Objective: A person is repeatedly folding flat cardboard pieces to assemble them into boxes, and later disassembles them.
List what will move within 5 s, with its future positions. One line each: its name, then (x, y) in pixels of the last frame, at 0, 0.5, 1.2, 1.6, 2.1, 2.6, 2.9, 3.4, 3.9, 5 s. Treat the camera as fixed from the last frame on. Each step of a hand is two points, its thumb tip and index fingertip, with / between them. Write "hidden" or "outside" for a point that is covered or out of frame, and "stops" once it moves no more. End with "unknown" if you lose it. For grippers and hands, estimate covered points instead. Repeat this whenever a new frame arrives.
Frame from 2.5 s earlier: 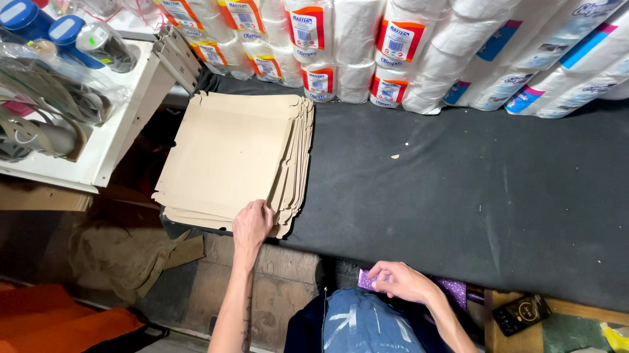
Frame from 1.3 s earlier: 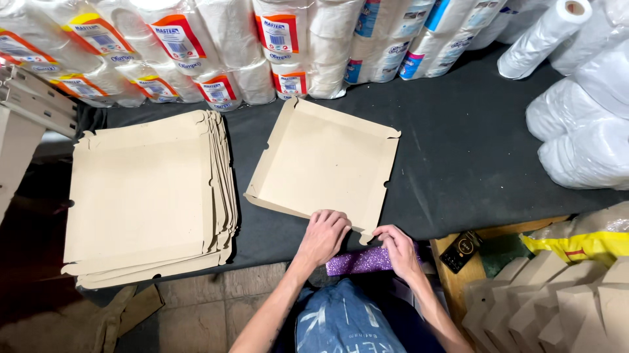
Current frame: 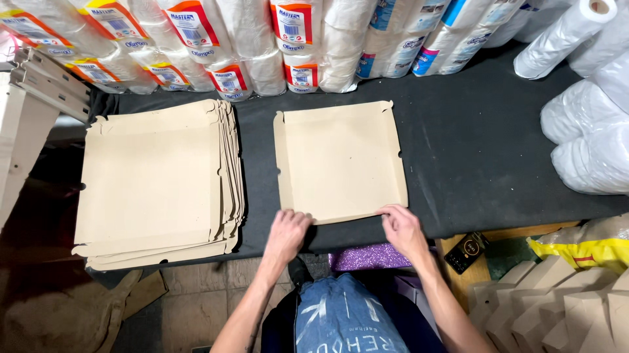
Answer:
brown cardboard box blank: (340, 163) (323, 168) (324, 161) (333, 165) (336, 162) (334, 164) (336, 164) (337, 160) (336, 158) (326, 165)
left hand: (303, 235)/(308, 224) (339, 239)/(338, 237) (356, 224)/(352, 227) (325, 236)/(330, 213) (325, 238)/(319, 235) (348, 232)/(345, 226) (354, 239)/(350, 223) (362, 219)/(355, 222) (363, 219)/(356, 222) (342, 230)/(338, 230)
right hand: (384, 220)/(376, 216) (369, 240)/(369, 230) (362, 229)/(366, 228) (389, 222)/(386, 217) (334, 242)/(333, 229) (375, 236)/(376, 234) (377, 237)/(382, 236) (374, 227)/(380, 228) (370, 227)/(374, 226) (357, 240)/(360, 236)

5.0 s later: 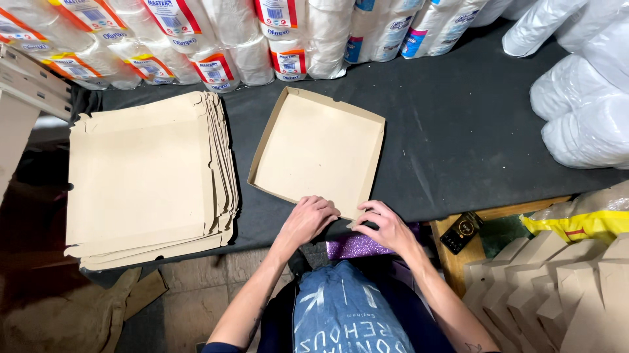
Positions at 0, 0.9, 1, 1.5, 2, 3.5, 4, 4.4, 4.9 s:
brown cardboard box blank: (319, 154) (333, 167) (339, 167) (407, 141) (469, 133) (474, 123) (481, 122) (476, 122) (476, 122)
left hand: (339, 218)/(335, 218) (342, 229)/(344, 230) (350, 229)/(353, 230) (316, 185)/(316, 177) (342, 211)/(338, 196) (328, 210)/(328, 201) (328, 211)/(327, 201) (237, 213)/(225, 203) (199, 218)/(201, 219)
right hand: (355, 227)/(357, 223) (377, 203)/(396, 193) (399, 197)/(399, 191) (433, 208)/(416, 190) (503, 162)/(504, 154) (491, 162)/(494, 158) (493, 160)/(507, 172) (402, 194)/(413, 180) (369, 211)/(372, 201)

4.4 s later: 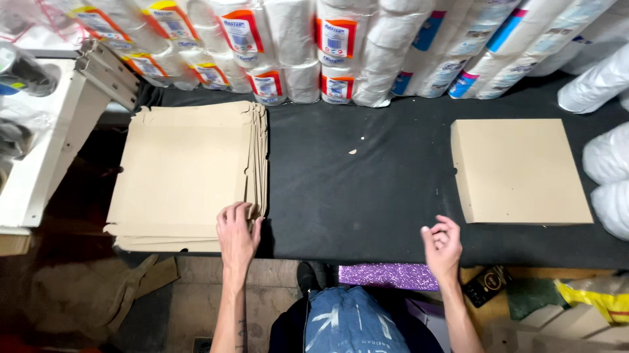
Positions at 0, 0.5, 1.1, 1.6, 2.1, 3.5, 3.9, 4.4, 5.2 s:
brown cardboard box blank: (182, 169) (173, 172) (264, 195) (322, 211) (347, 193) (346, 181) (344, 179) (349, 173) (366, 180)
left hand: (261, 219)/(251, 206) (225, 217)/(226, 218) (342, 240)/(327, 243) (373, 278)/(372, 258) (372, 253)/(372, 253) (320, 252)/(316, 250) (338, 253)/(339, 246) (370, 241)/(368, 241) (336, 246)/(339, 243)
right hand: (426, 230)/(440, 217) (389, 241)/(393, 231) (375, 240)/(374, 240) (391, 254)/(388, 252) (402, 261)/(398, 264) (374, 237)/(361, 231) (372, 248)/(373, 235) (378, 251)/(381, 240) (378, 245)/(369, 233)

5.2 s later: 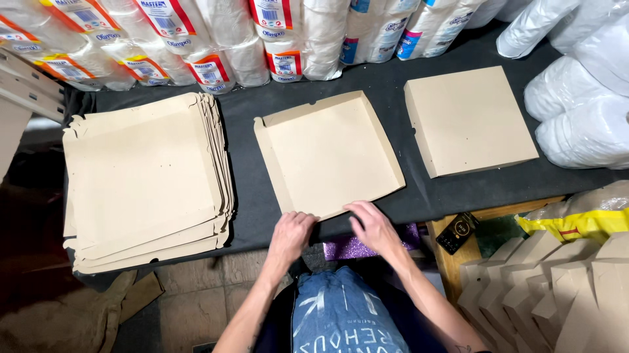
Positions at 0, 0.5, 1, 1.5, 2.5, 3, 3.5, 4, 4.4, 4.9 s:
brown cardboard box blank: (329, 157) (310, 163) (312, 156) (311, 153) (320, 160) (319, 157) (320, 158) (388, 161) (372, 148) (449, 136)
left hand: (313, 228)/(315, 224) (331, 240)/(332, 228) (333, 215)/(329, 218) (336, 218)/(333, 219) (330, 226)/(326, 227) (339, 222)/(335, 222) (347, 221)/(349, 220) (314, 229)/(312, 225) (312, 222)/(318, 198) (380, 184)/(373, 169)
right hand: (353, 218)/(342, 208) (349, 232)/(349, 226) (356, 230)/(360, 230) (347, 220)/(349, 219) (345, 238)/(348, 232) (350, 228)/(355, 226) (382, 209)/(385, 201) (391, 211)/(392, 191) (408, 213)/(407, 197) (454, 203)/(451, 206)

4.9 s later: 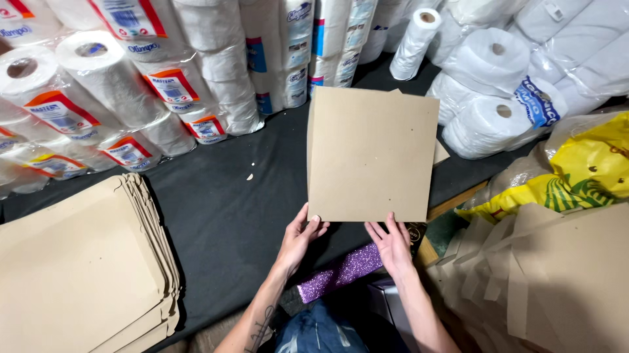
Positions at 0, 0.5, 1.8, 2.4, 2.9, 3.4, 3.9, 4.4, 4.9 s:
brown cardboard box blank: (372, 156) (393, 141) (381, 139) (388, 138) stops
brown cardboard box blank: (64, 275) (64, 275) (64, 275) (64, 275) (64, 275) (64, 275) (27, 298) (190, 274) (164, 278)
left hand: (318, 216)/(311, 203) (318, 243)/(322, 235) (316, 250)/(318, 242) (314, 249)/(316, 243) (243, 267)/(244, 260) (159, 297)/(153, 295) (142, 289)/(146, 286) (290, 274)/(293, 269) (274, 279)/(277, 276)
right hand: (391, 214)/(392, 217) (415, 170)/(432, 182) (428, 178)/(432, 184) (423, 185)/(422, 186) (410, 203)/(418, 215) (312, 255)/(317, 253) (303, 260)/(306, 257) (277, 249)/(282, 254) (297, 254)/(287, 255)

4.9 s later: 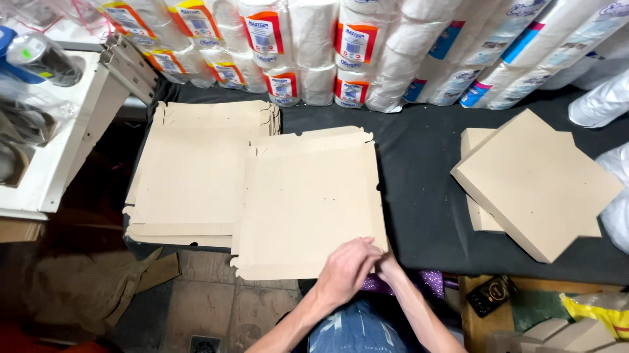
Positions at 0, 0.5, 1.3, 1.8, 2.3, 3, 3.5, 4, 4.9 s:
brown cardboard box blank: (310, 208) (315, 203) (338, 200) (361, 179) (359, 173) (359, 169) (369, 177) (371, 180) (367, 171)
brown cardboard box blank: (319, 134) (225, 163) (214, 176) stops
left hand: (377, 257)/(380, 256) (377, 266)/(379, 262) (392, 268)/(397, 266) (391, 251)/(388, 247) (382, 238)/(375, 241) (384, 233)/(379, 234) (326, 234)/(333, 229) (360, 254)/(360, 246) (384, 242)/(379, 241)
right hand: (376, 244)/(365, 239) (360, 229)/(347, 227) (418, 217)/(391, 213) (422, 231)/(428, 217) (399, 251)/(398, 250) (390, 243)/(397, 239) (426, 236)/(420, 233) (399, 250)/(399, 233) (386, 247)/(384, 238)

